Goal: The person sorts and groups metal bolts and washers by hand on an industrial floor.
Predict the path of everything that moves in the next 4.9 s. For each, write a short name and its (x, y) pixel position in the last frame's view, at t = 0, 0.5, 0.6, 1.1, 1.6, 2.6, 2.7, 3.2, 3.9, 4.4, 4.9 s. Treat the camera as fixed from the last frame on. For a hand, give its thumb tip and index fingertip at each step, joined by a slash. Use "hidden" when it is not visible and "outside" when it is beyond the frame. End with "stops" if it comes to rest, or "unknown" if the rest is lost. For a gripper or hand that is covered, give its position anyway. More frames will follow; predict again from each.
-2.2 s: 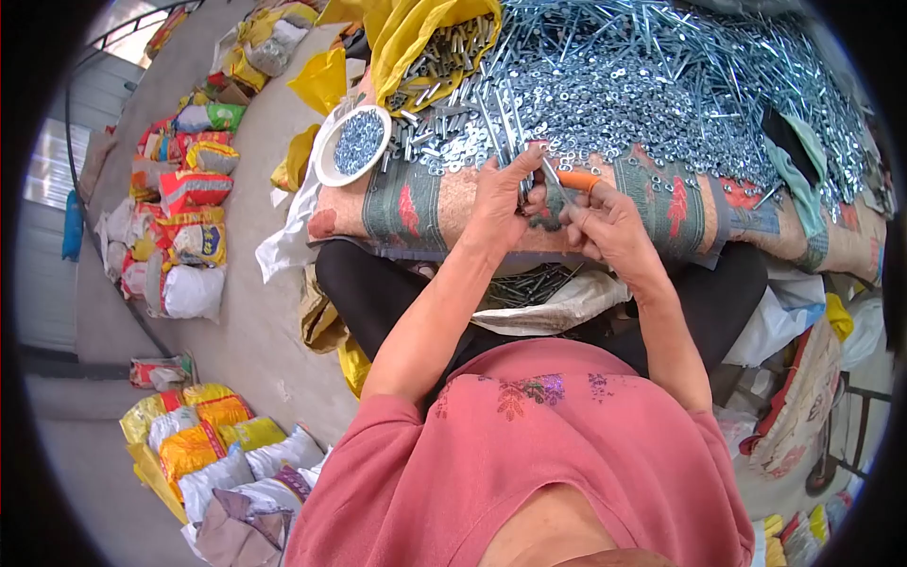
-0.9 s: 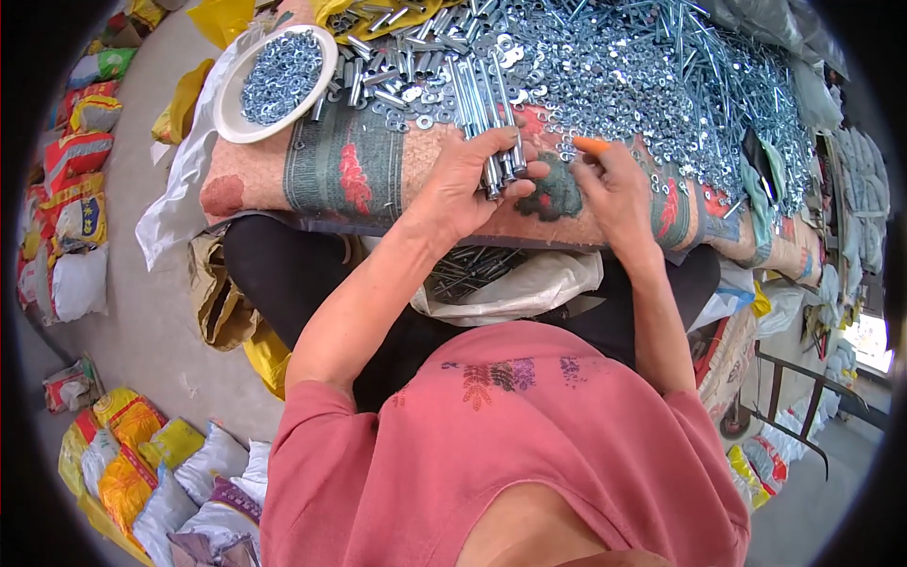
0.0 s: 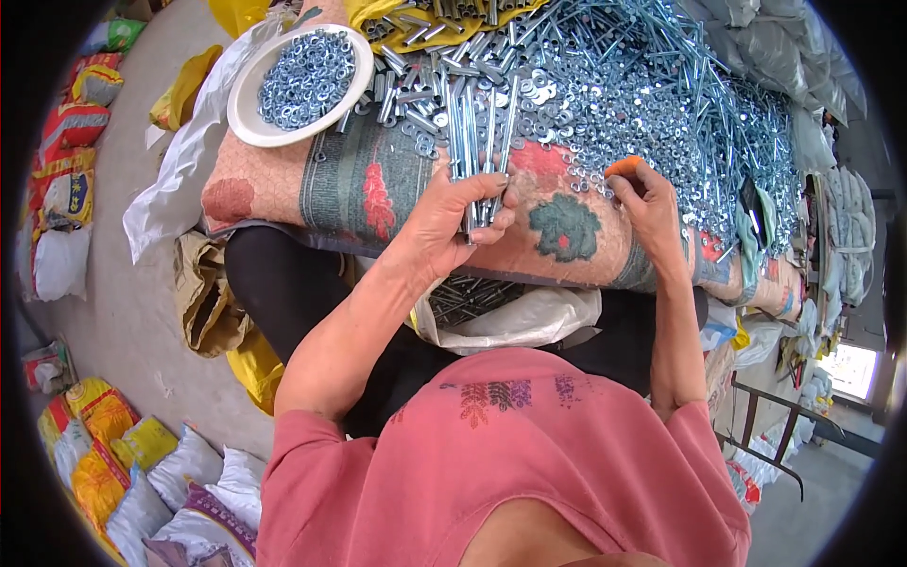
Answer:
bunch of long steel bolts: (478, 156) (453, 140) (457, 145) (470, 152) (472, 159) (521, 180) (520, 179) (516, 184) stops
steel bolt with sleeve: hidden hidden hidden (505, 131) (515, 136) (560, 192) stops
flat steel washer: hidden hidden hidden (543, 167) (543, 169) (598, 167) (597, 167) (544, 212) stops
left hand: (501, 179)/(507, 169) (480, 162)/(489, 154) (486, 168)/(493, 161) (497, 175)/(503, 171) (504, 180)/(508, 171) (533, 231)/(536, 219) (535, 231)/(535, 222) (535, 234)/(530, 232) (533, 235)/(531, 233) stops
right hand: (616, 179)/(609, 175) (559, 139)/(550, 126) (555, 154)/(545, 140) (565, 182)/(556, 170) (558, 157)/(556, 147) (608, 160)/(594, 151) (607, 161)/(593, 153) (612, 190)/(606, 179) (647, 176)/(650, 171) (652, 174)/(656, 164) (647, 163)/(647, 158)

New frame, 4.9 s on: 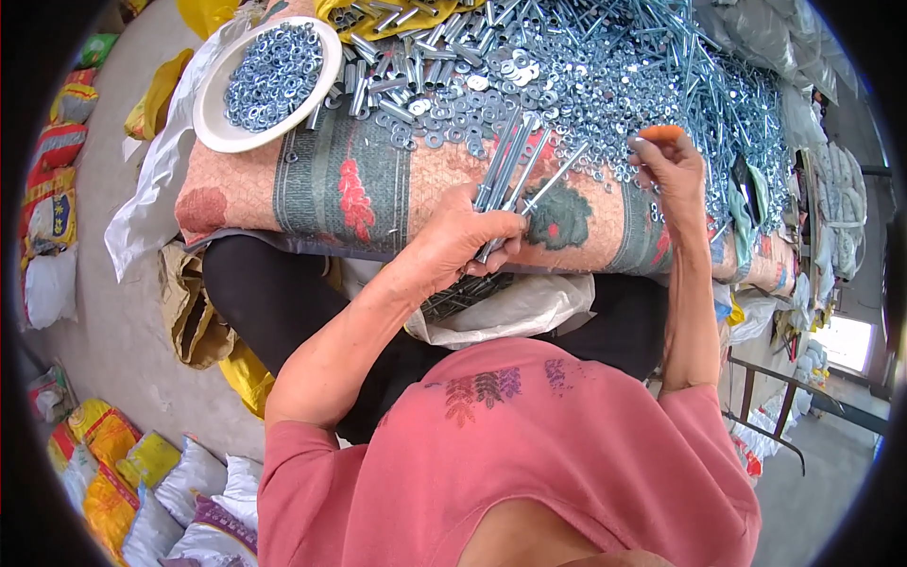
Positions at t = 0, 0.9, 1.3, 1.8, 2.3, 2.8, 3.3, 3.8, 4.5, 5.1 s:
bunch of long steel bolts: (502, 176) (505, 186) (500, 170) (495, 163) (490, 160) (494, 161) (510, 172) (487, 166) (486, 159) (523, 183)
steel bolt with sleeve: (554, 180) (565, 201) (579, 183) (584, 189) (571, 192) (573, 194) (568, 204) hidden hidden hidden
steel bolt with sleeve: hidden hidden hidden hidden hidden hidden hidden hidden (516, 140) (552, 188)
small steel nut: (635, 140) (604, 173) hidden hidden hidden hidden hidden hidden hidden hidden
flat steel washer: hidden hidden hidden hidden hidden hidden hidden hidden (530, 152) (584, 157)
left hand: (521, 225)/(521, 228) (524, 236)/(531, 233) (529, 219)/(527, 216) (531, 215)/(521, 214) (531, 216)/(518, 207) (531, 219)/(519, 212) (535, 229)/(526, 211) (512, 190)/(518, 179) (504, 184)/(515, 182) (528, 227)/(526, 220)
right hand: (639, 143)/(638, 138) (614, 174)/(614, 159) (571, 194)/(564, 175) (577, 177)/(563, 171) (590, 181)/(557, 173) (602, 185)/(562, 182) (560, 207)/(550, 209) (581, 175)/(585, 158) (540, 153)/(544, 142) (596, 142)/(585, 138)

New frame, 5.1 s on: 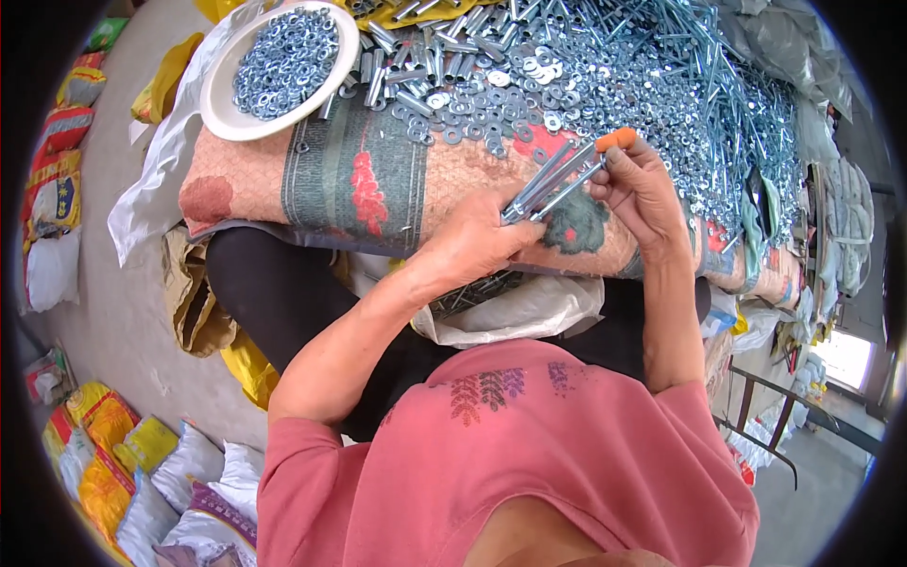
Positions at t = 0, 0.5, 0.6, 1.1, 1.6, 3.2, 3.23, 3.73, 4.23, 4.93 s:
bunch of long steel bolts: (537, 184) (531, 179) (536, 180) (538, 181) (536, 183) (543, 202) (542, 202) (527, 182) (520, 171) (535, 185)
steel bolt with sleeve: (567, 191) (574, 186) (576, 189) (577, 190) (572, 192) (588, 214) (588, 214) (618, 204) (598, 197) (602, 209)
flat steel washer: (599, 160) (553, 205) (558, 206) (558, 209) (554, 210) (562, 235) (562, 234) hidden hidden hidden
left hand: (541, 230)/(539, 222) (547, 227)/(545, 221) (548, 231)/(547, 225) (550, 234)/(551, 227) (549, 235)/(550, 229) (553, 254)/(554, 249) (552, 254)/(553, 250) (547, 227)/(549, 231) (546, 227)/(537, 232) (551, 243)/(542, 244)
right hand: (613, 146)/(601, 141) (650, 176)/(651, 164) (656, 176)/(658, 165) (664, 176)/(668, 170) (664, 167)/(669, 165) (627, 188)/(627, 179) (629, 190)/(631, 181) (643, 201)/(639, 183) (610, 197)/(598, 173) (634, 191)/(599, 176)

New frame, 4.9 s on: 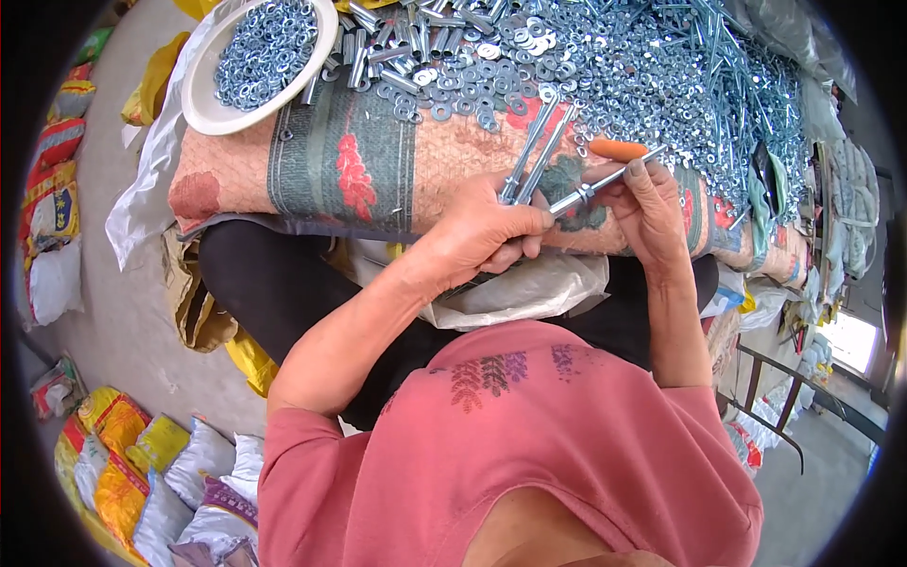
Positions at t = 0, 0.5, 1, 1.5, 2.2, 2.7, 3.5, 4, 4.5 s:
bunch of long steel bolts: (531, 159) (535, 154) (473, 137) (493, 130) (489, 124) (504, 133) (520, 150) stops
steel bolt with sleeve: hidden hidden hidden (523, 113) (545, 118) (559, 135) (579, 165) (594, 175) (587, 170)
flat steel washer: hidden hidden hidden hidden hidden hidden (620, 135) (556, 205) (550, 198)
left hand: (551, 220)/(542, 221) (543, 202)/(535, 189) (509, 149)/(518, 139) (513, 168)/(530, 168) (511, 167)/(510, 176) (532, 183)/(528, 190) (541, 202)/(537, 205) (549, 209)/(542, 216) (542, 206)/(534, 208)
right hand: (638, 164)/(600, 149) (585, 175)/(574, 178) (566, 135)/(545, 102) (568, 145)/(563, 122) (572, 126)/(569, 115) (573, 120)/(576, 107) (632, 124)/(624, 121) (640, 194)/(652, 167) (666, 183)/(669, 174)

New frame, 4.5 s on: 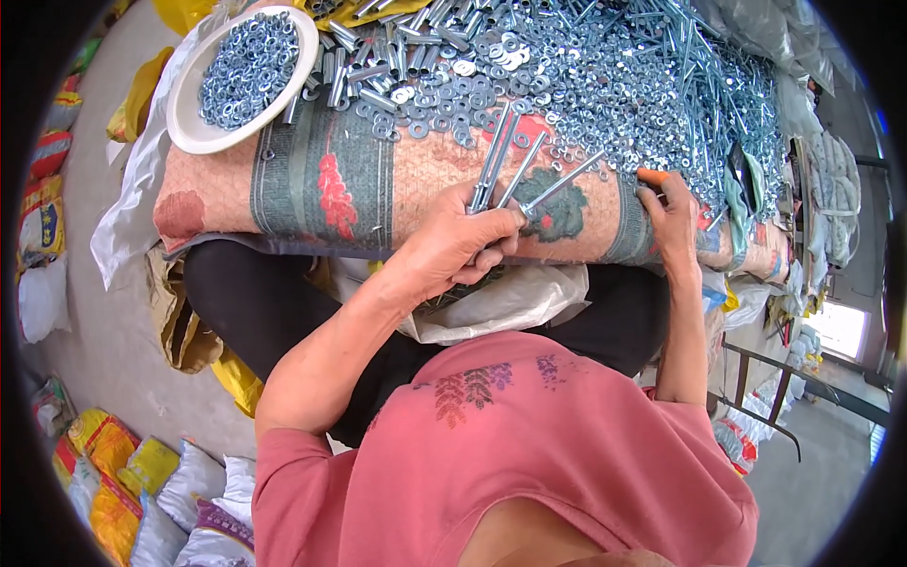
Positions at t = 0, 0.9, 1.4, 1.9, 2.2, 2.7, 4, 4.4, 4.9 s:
bunch of long steel bolts: (497, 167) (507, 175) (518, 177) (495, 191) (525, 202) (587, 228) (592, 238) (576, 217) (562, 230)
steel bolt with sleeve: (563, 181) (568, 198) (580, 204) (550, 204) (576, 224) (635, 246) (638, 266) (629, 245) (627, 257)
left hand: (520, 219)/(512, 221) (525, 228)/(519, 230) (535, 234)/(531, 239) (511, 233)/(501, 237) (542, 248)/(530, 243) (591, 269)/(580, 265) (592, 279)/(582, 269) (578, 261)/(571, 262) (571, 279)/(558, 276)
right hand: (643, 189)/(646, 181) (613, 178)/(620, 161) (571, 213)/(568, 195) (548, 217)/(540, 200) (588, 226)/(571, 215) (644, 262)/(635, 227) (657, 270)/(653, 238) (653, 257)/(646, 225) (649, 264)/(638, 229)

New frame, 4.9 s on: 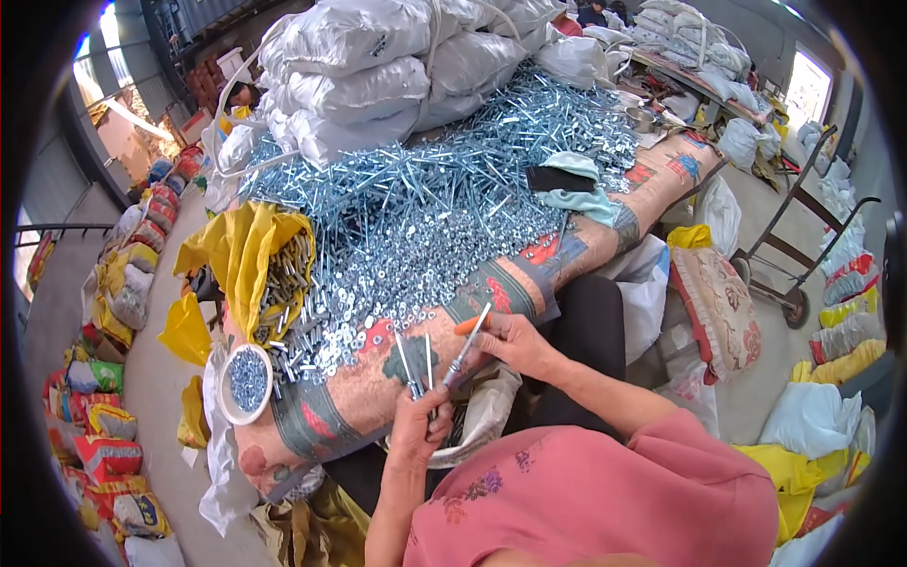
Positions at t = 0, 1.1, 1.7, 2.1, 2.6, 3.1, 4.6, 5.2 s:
bunch of long steel bolts: (414, 369) (427, 379) (385, 388) (369, 404) (365, 404) (380, 397) (383, 393) (388, 390)
steel bolt with sleeve: hidden hidden hidden (375, 389) (378, 385) (399, 382) (409, 379) (414, 375)
left hand: (444, 387)/(440, 391) (451, 392)/(447, 397) (394, 389)/(410, 382) (391, 409)/(399, 409) (390, 408)/(392, 405) (403, 405)/(403, 405) (412, 406)/(406, 405) (415, 400)/(412, 401)
right hand: (472, 339)/(457, 326) (465, 364)/(461, 366) (438, 352)/(431, 344) (397, 326)/(397, 320) (386, 342)/(383, 335) (393, 352)/(390, 350) (467, 282)/(468, 274) (463, 289)/(459, 281)

